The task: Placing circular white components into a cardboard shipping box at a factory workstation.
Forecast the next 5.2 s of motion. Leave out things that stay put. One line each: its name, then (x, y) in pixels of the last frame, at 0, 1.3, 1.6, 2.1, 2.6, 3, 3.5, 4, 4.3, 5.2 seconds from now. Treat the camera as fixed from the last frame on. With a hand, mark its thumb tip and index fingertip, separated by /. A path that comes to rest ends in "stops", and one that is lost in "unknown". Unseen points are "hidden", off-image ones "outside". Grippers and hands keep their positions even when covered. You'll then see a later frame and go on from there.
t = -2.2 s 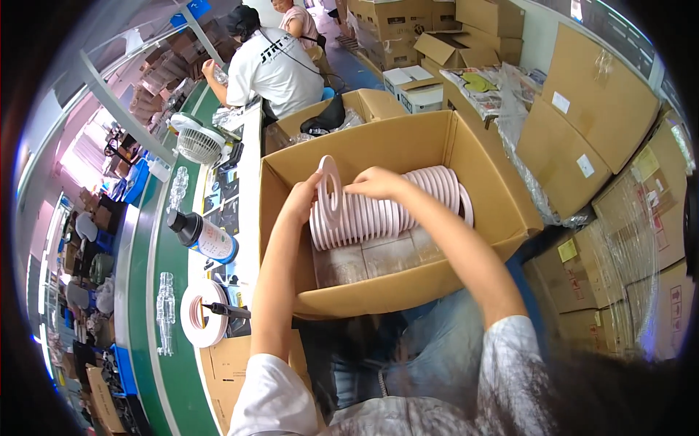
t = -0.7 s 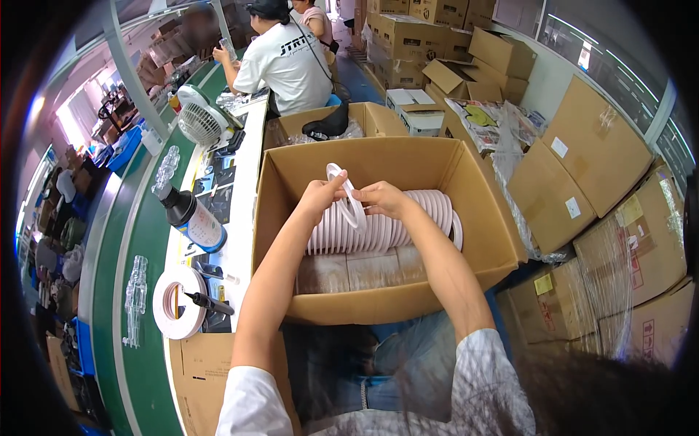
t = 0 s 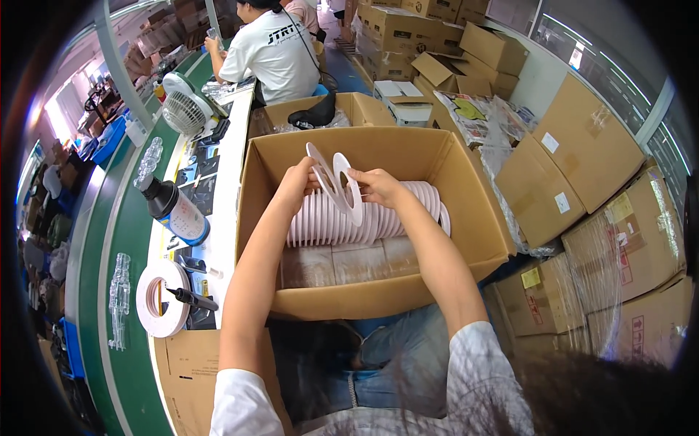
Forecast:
white plastic ring: (327, 178) (314, 187) (307, 157) (324, 157) (315, 174) (321, 176) (318, 179) (319, 182) (318, 182) (316, 161)
white plastic ring: (347, 189) (365, 166) (361, 161) (364, 163) (364, 169) (364, 168) (371, 161) (379, 167) (373, 135) (376, 177)
left hand: (315, 159)/(323, 171) (305, 155)/(325, 171) (296, 146)/(315, 144) (310, 149)/(327, 146) (311, 153)/(325, 164) (295, 149)/(316, 161) (305, 161)/(318, 170) (319, 168)/(325, 179) (330, 175)/(326, 184) (327, 183)/(318, 175)
right hand: (350, 171)/(346, 184) (385, 146)/(369, 159) (381, 144)/(367, 156) (374, 144)/(366, 160) (372, 147)/(366, 163) (369, 147)/(365, 163) (383, 146)/(373, 155) (384, 148)/(379, 155) (396, 142)/(385, 131) (373, 157)/(371, 170)

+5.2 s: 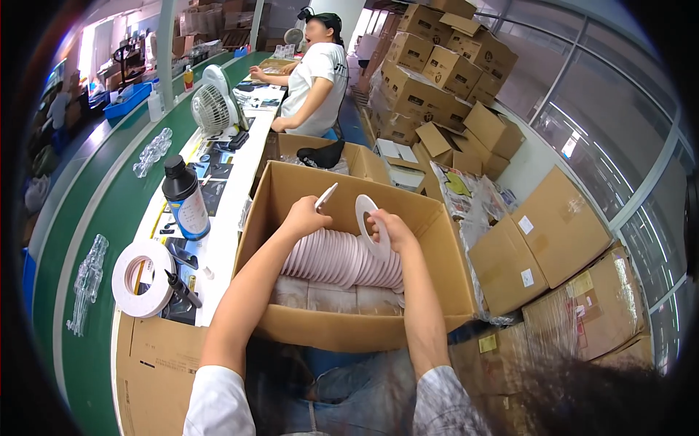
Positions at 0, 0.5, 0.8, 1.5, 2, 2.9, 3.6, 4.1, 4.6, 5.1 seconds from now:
white plastic ring: (324, 198) (315, 229) (317, 231) (324, 229) (328, 223) (331, 236) (335, 216) (312, 202) (354, 222) (379, 215)
white plastic ring: (372, 227) (355, 236) (373, 222) (370, 224) (369, 218) (350, 269) (351, 252) (358, 211) (358, 220) (379, 212)
left hand: (329, 221)/(321, 212) (315, 235)/(308, 227) (319, 236)/(314, 226) (330, 233)/(323, 225) (337, 222)/(328, 218) (323, 239)/(326, 232) (331, 232)/(332, 221) (306, 183)/(309, 193) (328, 183)/(347, 209) (340, 189)/(351, 194)
right hand: (375, 209)/(369, 220) (358, 243)/(362, 241) (376, 230)/(377, 237) (395, 227)/(395, 230) (369, 238)/(373, 240) (343, 268)/(342, 267) (351, 247)/(349, 250) (374, 221)/(369, 218) (371, 219)/(384, 208) (389, 214)/(402, 206)

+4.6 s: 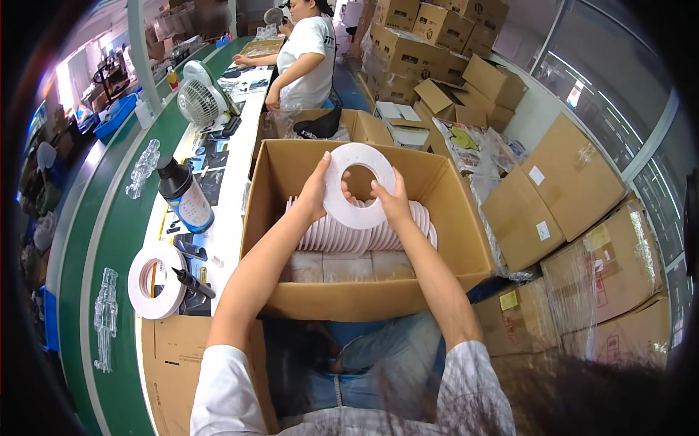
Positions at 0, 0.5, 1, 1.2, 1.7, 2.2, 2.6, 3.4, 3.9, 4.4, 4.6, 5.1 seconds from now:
white plastic ring: (357, 187) (382, 177) (147, 206) (153, 263) (177, 270) (180, 265) (180, 269) hidden hidden hidden hidden hidden
white plastic ring: (359, 185) (381, 174) (122, 225) (137, 272) (164, 276) (169, 270) (169, 273) (154, 278) stops
left hand: (324, 152)/(347, 175) (337, 157)/(349, 160) (361, 180)/(366, 164) (349, 175)/(355, 160) (364, 181)/(365, 169) (365, 192)/(363, 183) (360, 202)/(356, 196) (317, 223)/(316, 219) (301, 242)/(295, 243) (304, 240)/(293, 241) (307, 238)/(301, 236) (310, 232)/(304, 231)
right hand: (374, 183)/(387, 169) (392, 175)/(404, 165) (150, 179)/(142, 150) (143, 241)/(134, 210) (168, 254)/(158, 231) (174, 256)/(170, 231) (176, 262)/(174, 234) (335, 155)/(336, 158) (379, 213)/(381, 217) (416, 210)/(418, 209) (435, 245)/(432, 240) (440, 258)/(441, 256)

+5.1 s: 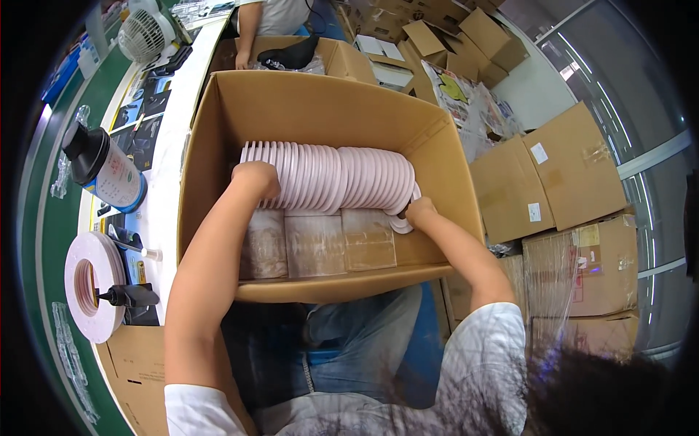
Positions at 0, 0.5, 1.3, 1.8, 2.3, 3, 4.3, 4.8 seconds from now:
white plastic ring: (404, 213) (420, 216) (378, 125) (329, 172) (309, 159) (290, 127) (308, 143) (302, 151)
white plastic ring: (406, 213) (422, 216) (379, 122) (331, 171) (340, 163) (352, 135) (463, 118) (379, 125)
left hand: (268, 189)/(260, 187) (270, 188)/(263, 185) (347, 167)/(338, 141) (334, 170)/(323, 177) (290, 124)/(300, 141) (291, 139)/(284, 135) (312, 150)/(299, 140) (298, 163)/(290, 149)
right hand: (416, 219)/(416, 216) (428, 224)/(431, 213) (401, 129)/(388, 146) (338, 133)/(334, 164) (351, 124)/(343, 157) (373, 118)/(353, 132) (464, 112)/(450, 117) (369, 139)/(370, 149)

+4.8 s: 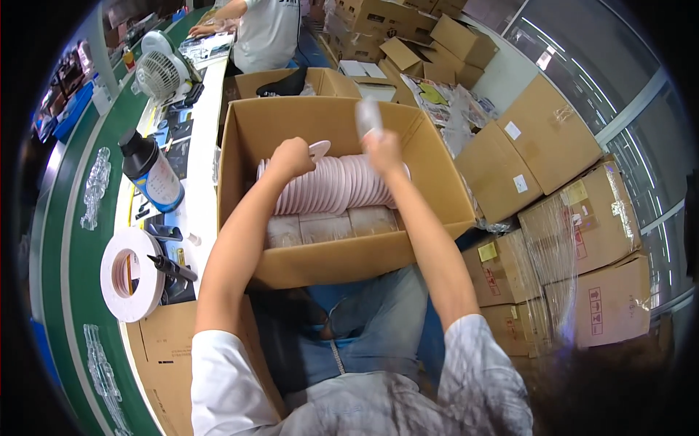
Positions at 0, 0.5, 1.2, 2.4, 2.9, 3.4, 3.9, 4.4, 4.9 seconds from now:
white plastic ring: (312, 153) (299, 168) (297, 172) (303, 93) (314, 120) (301, 105) (293, 131) (329, 133) (348, 136)
white plastic ring: (369, 125) (334, 150) (410, 126) (346, 178) (337, 177) (334, 187) (340, 139) (331, 131) (349, 134)
left hand: (309, 165)/(301, 155) (299, 172)/(290, 164) (310, 171)/(296, 166) (310, 130)/(309, 125) (309, 133)/(313, 124) (300, 123)/(296, 123) (276, 107)/(287, 124) (277, 104)/(309, 116) (314, 112)/(339, 126)
right hand: (363, 137)/(365, 145) (332, 169)/(340, 172) (368, 129)/(368, 134) (336, 171)/(339, 176) (333, 173)/(337, 180) (334, 175)/(333, 182) (356, 138)/(345, 138) (358, 136)/(368, 126) (366, 138)/(374, 130)

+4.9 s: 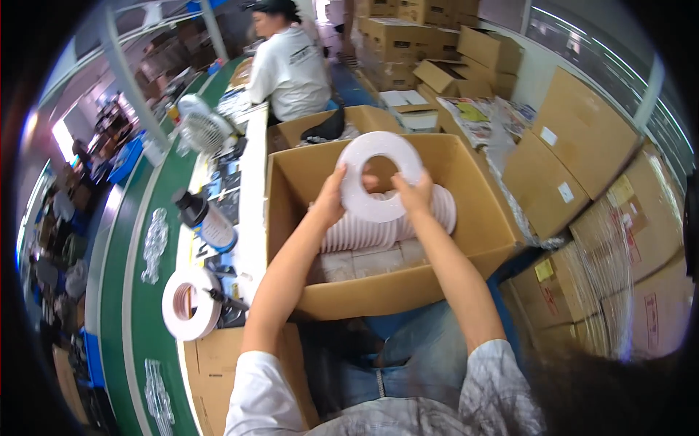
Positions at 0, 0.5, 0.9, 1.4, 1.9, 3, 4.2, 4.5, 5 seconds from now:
white plastic ring: (379, 178) (173, 156) (169, 298) (198, 285) (204, 295) (205, 297) hidden hidden hidden
white plastic ring: (380, 175) (172, 154) (160, 303) (192, 287) (197, 297) (196, 299) (181, 302) stops
left hand: (342, 161)/(369, 170) (373, 183)/(358, 167) (361, 187)/(352, 185) (357, 195)/(351, 190) (357, 193)/(356, 191) (351, 196)/(351, 192) (325, 223)/(321, 214) (316, 219)/(310, 211) (302, 212)/(306, 223)
right hand: (398, 176)/(405, 168) (189, 126)/(195, 98) (155, 277)/(154, 258) (189, 267)/(188, 255) (195, 280)/(188, 257) (187, 294)/(176, 299) (319, 183)/(323, 174) (361, 230)/(357, 220) (352, 214)/(344, 204)

